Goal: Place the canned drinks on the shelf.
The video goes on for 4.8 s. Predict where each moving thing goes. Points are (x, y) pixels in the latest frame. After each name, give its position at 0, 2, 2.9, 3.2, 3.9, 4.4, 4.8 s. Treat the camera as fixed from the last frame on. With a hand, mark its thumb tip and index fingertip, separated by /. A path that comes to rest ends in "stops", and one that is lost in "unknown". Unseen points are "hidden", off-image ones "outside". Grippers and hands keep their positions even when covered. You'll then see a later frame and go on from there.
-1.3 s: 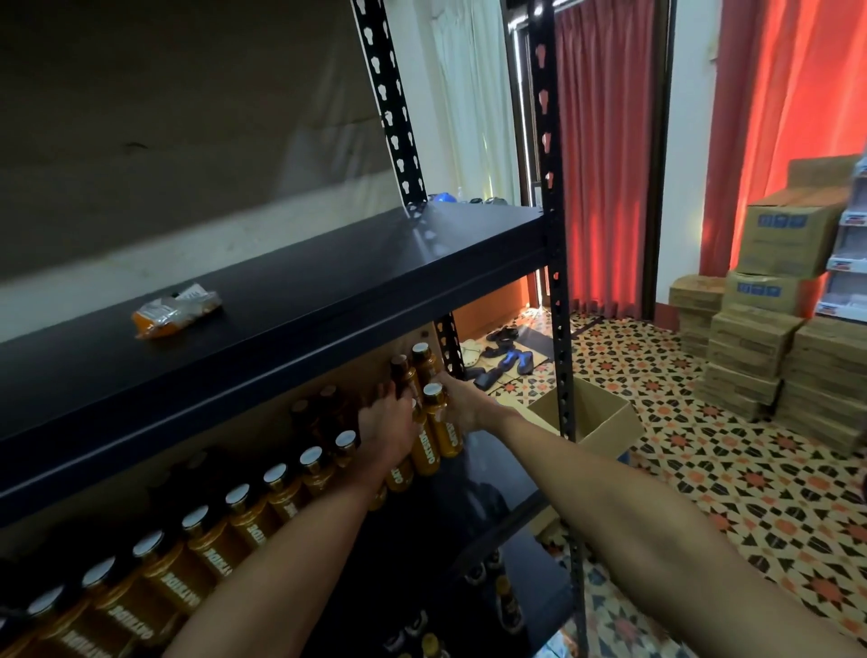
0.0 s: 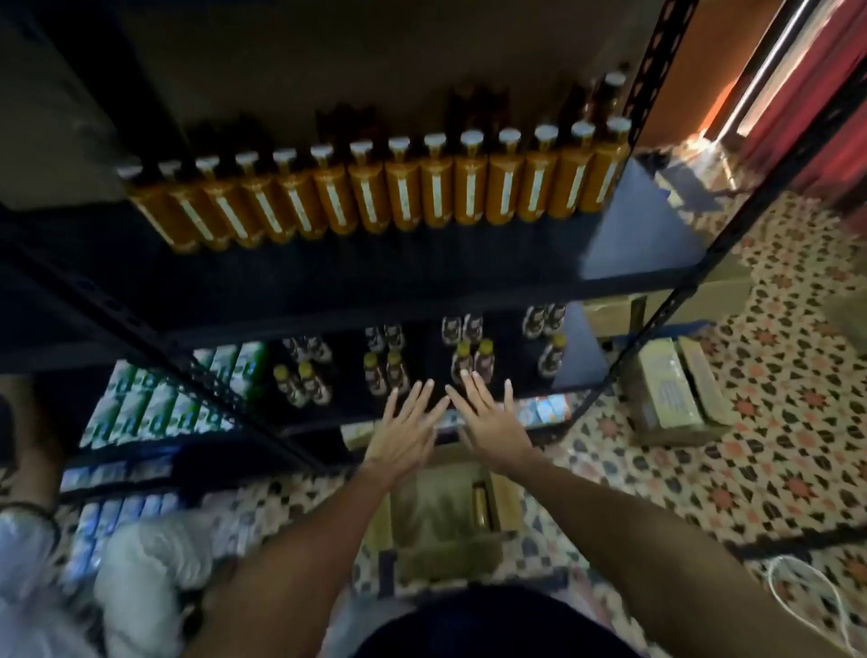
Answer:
amber Oatside bottle: (481, 506) (462, 512) (449, 494) (448, 489) (435, 361) (436, 244) (443, 225)
left hand: (434, 435)/(438, 396) (436, 519)/(434, 516) (453, 480)/(448, 491) (452, 473)/(446, 478) (425, 310)/(423, 298) (443, 191)/(431, 183) (432, 183)/(440, 174)
right hand: (458, 427)/(454, 391) (453, 524)/(460, 525) (445, 495)/(443, 495) (438, 487)/(439, 497) (423, 363)/(419, 349) (416, 262)/(422, 231) (422, 248)/(435, 221)

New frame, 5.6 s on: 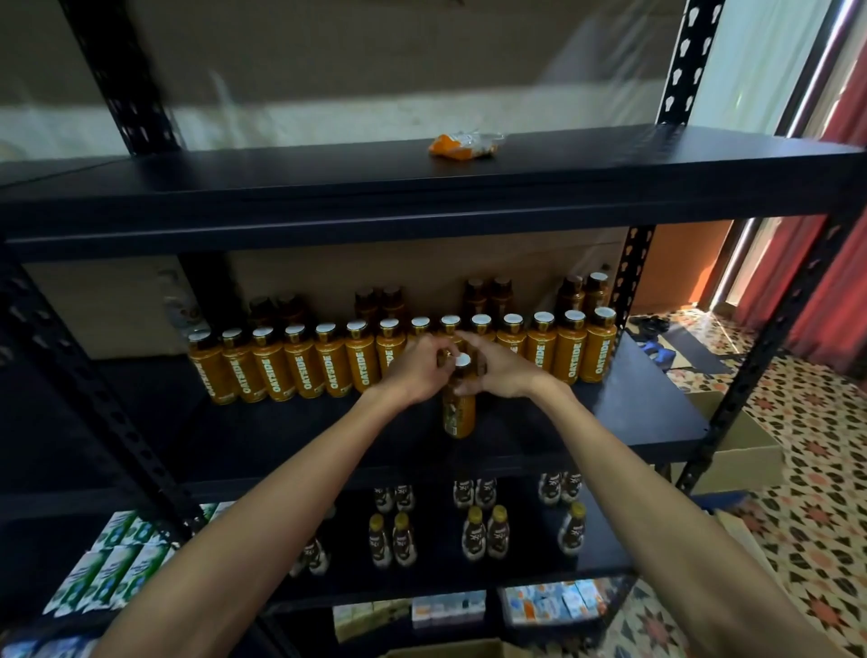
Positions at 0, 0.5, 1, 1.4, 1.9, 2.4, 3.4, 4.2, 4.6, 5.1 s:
amber Oatside bottle: (213, 370) (213, 370) (213, 370) (213, 370) (213, 370) (213, 370) (213, 370) (210, 364) (223, 371) (229, 415)
amber Oatside bottle: (244, 368) (244, 368) (244, 368) (244, 368) (244, 368) (244, 368) (244, 368) (240, 371) (246, 376) (265, 410)
amber Oatside bottle: (459, 399) (462, 403) (482, 402) (586, 388) (640, 377) (623, 351) (632, 348) stops
left hand: (454, 356)/(463, 352) (453, 357)/(469, 352) (485, 361)/(489, 354) (601, 346)/(601, 348) (661, 333)/(661, 332) (621, 328)/(617, 302) (408, 370)/(399, 339) (215, 346)/(215, 354) (229, 347)/(216, 355) (211, 384)/(220, 368)
right hand: (456, 392)/(458, 337) (453, 396)/(454, 354) (477, 396)/(480, 357) (585, 378)/(590, 348) (648, 366)/(653, 338) (634, 343)/(641, 315) (426, 357)/(422, 324) (208, 347)/(219, 344) (225, 352)/(222, 342) (240, 396)/(241, 360)

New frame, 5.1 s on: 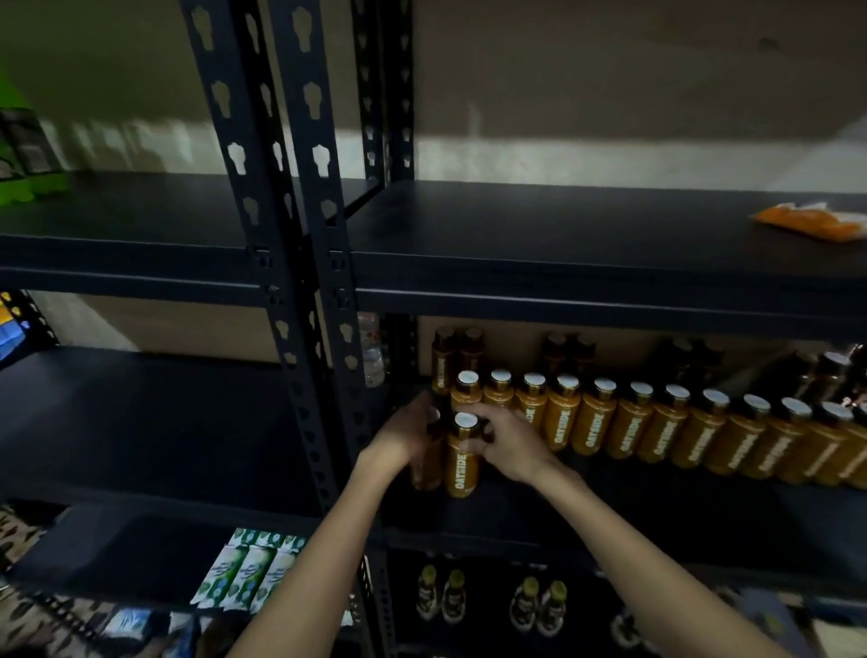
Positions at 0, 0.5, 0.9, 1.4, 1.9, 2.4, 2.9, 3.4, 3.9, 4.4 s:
amber Oatside bottle: (428, 459) (434, 469) (433, 470) (433, 466) (433, 466) (433, 466) (433, 470) (436, 476) (439, 460) (439, 460)
amber Oatside bottle: (462, 459) (468, 469) (469, 471) (469, 470) (469, 470) (469, 470) (471, 470) (471, 473) (486, 458) (486, 458)
amber Oatside bottle: (466, 395) (466, 395) (466, 395) (465, 402) (444, 403) (442, 400) stops
amber Oatside bottle: (499, 393) (499, 393) (499, 393) (494, 411) (475, 401) stops
left hand: (428, 428)/(432, 410) (441, 444)/(436, 420) (446, 436)/(443, 414) (483, 395)/(468, 384) (450, 391)/(448, 378) (449, 384)/(447, 382) (446, 439)/(459, 409) (446, 463)/(453, 433) (518, 388)/(516, 365) (546, 393)/(548, 382)
right hand: (461, 448)/(456, 406) (469, 459)/(467, 416) (468, 454)/(472, 406) (491, 401)/(488, 378) (477, 400)/(469, 370) (467, 397)/(463, 367) (466, 434)/(465, 404) (471, 463)/(466, 429) (547, 388)/(547, 377) (568, 400)/(563, 392)

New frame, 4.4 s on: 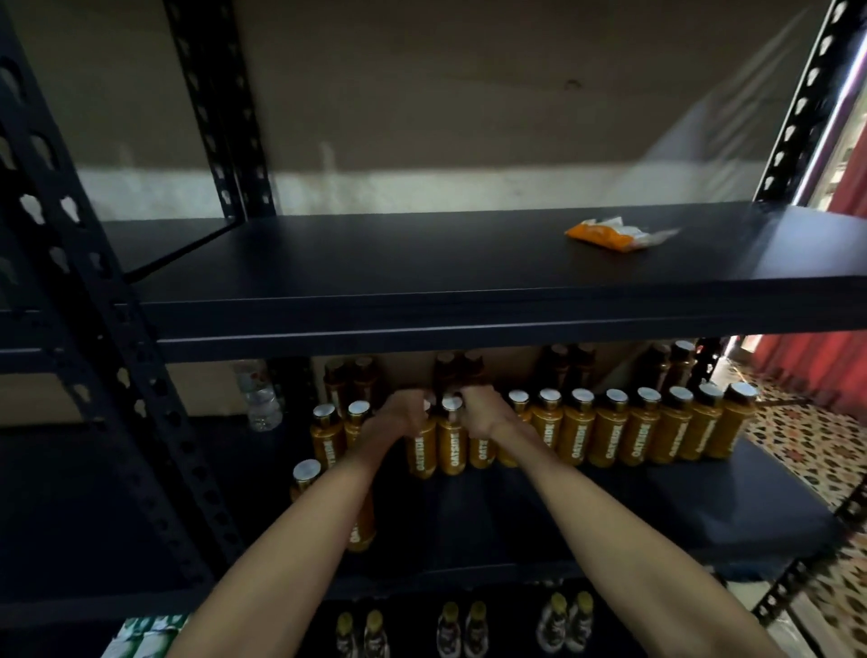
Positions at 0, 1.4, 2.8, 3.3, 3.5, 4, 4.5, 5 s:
amber Oatside bottle: (423, 441) (476, 498) (467, 494) stops
amber Oatside bottle: (452, 437) (504, 497) (510, 489) stops
amber Oatside bottle: (481, 450) (481, 450) (453, 425) (455, 431) stops
amber Oatside bottle: (515, 414) (515, 414) (482, 424) stops
amber Oatside bottle: (546, 423) (546, 423) (546, 423) (546, 423) (546, 423) (547, 427) (596, 473) (617, 489)
amber Oatside bottle: (576, 429) (576, 429) (576, 429) (576, 429) (576, 429) (578, 429) (629, 473) (651, 488)
left hand: (426, 414)/(430, 403) (474, 468)/(476, 439) (456, 414)/(457, 395) (471, 398)/(455, 370) (515, 383)/(498, 380) (561, 407)/(550, 394) (611, 449)/(596, 426) (641, 463)/(617, 432)
right hand: (451, 418)/(448, 410) (503, 480)/(494, 446) (485, 430)/(480, 395) (496, 414)/(497, 405) (537, 391)/(545, 397) (578, 408)/(568, 392) (633, 454)/(624, 426) (657, 473)/(649, 435)

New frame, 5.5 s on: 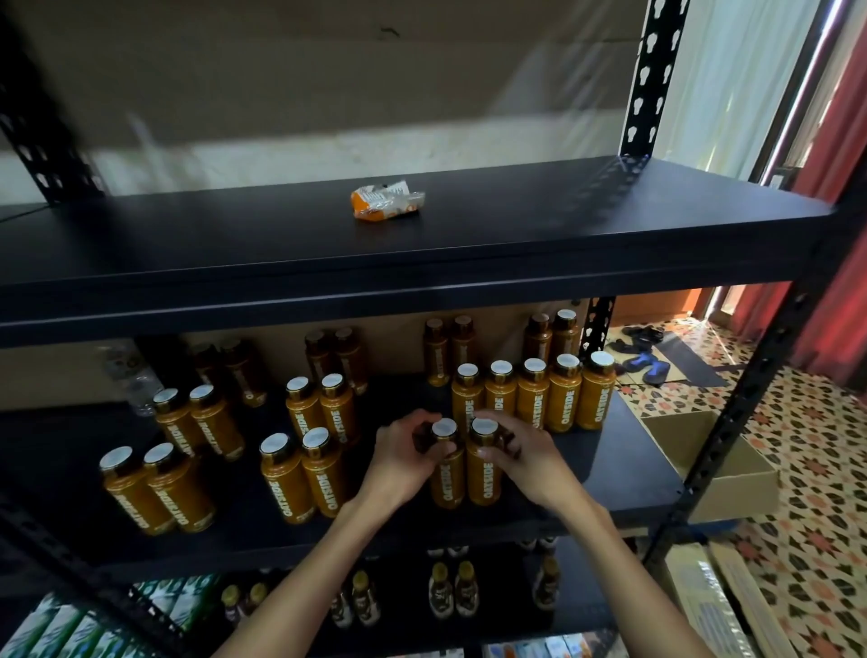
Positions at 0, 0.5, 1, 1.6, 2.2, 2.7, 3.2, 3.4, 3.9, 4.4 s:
amber Oatside bottle: (447, 467) (448, 468) (446, 467) (446, 467) (446, 467) (446, 467) (447, 467) (447, 467) (471, 456) (471, 456)
amber Oatside bottle: (484, 465) (483, 465) (485, 463) (485, 463) (485, 463) (485, 463) (482, 463) (483, 464) (509, 465) (509, 465)
amber Oatside bottle: (466, 393) (466, 393) (467, 394) (448, 393) (440, 393) stops
amber Oatside bottle: (500, 389) (500, 389) (499, 393) (479, 392) stops
left hand: (453, 441)/(441, 411) (455, 440)/(443, 412) (466, 388)/(452, 369) (453, 393)/(448, 377) (442, 395)/(439, 372) (413, 399)/(425, 412) (444, 433)/(447, 440) (446, 423)/(439, 423) (525, 364)/(513, 351) (547, 377)/(546, 370)
right hand: (480, 449)/(475, 413) (478, 450)/(472, 414) (500, 386)/(500, 352) (484, 398)/(471, 363) (476, 395)/(468, 364) (507, 395)/(509, 375) (490, 451)/(492, 435) (492, 450)/(497, 425) (564, 424)/(562, 404) (572, 370)/(569, 364)

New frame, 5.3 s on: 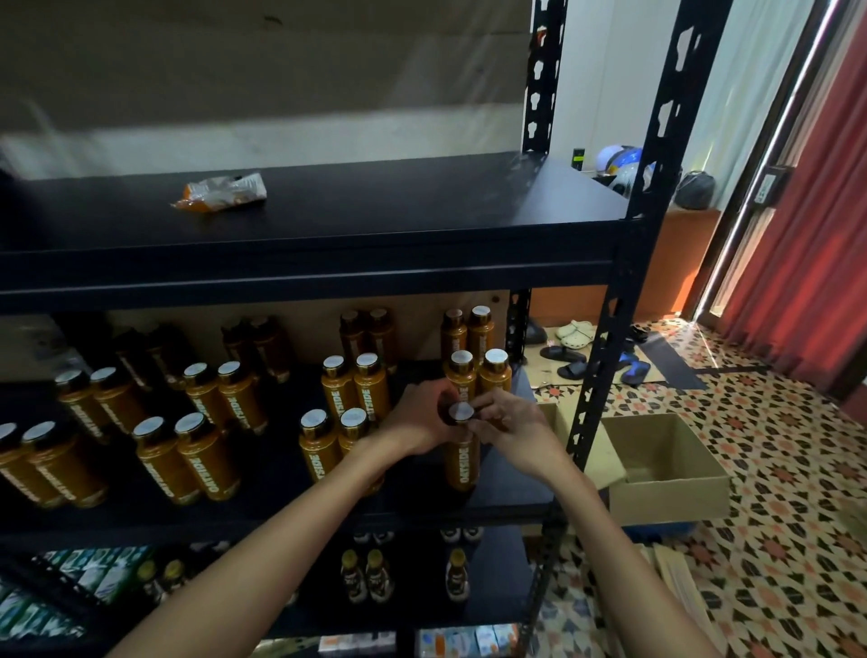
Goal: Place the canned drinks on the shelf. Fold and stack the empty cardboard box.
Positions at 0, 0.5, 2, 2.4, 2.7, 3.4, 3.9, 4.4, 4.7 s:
left hand: (471, 434)/(461, 402) (476, 411)/(470, 363) (458, 369)/(456, 343) (447, 382)/(452, 404) (467, 402)/(457, 415) (411, 435)/(407, 395) (210, 614)/(237, 553) outside outside
right hand: (471, 422)/(469, 408) (476, 397)/(478, 384) (491, 383)/(487, 354) (486, 412)/(474, 423) (476, 419)/(462, 427) (427, 433)/(445, 389) (221, 611)/(255, 553) outside outside

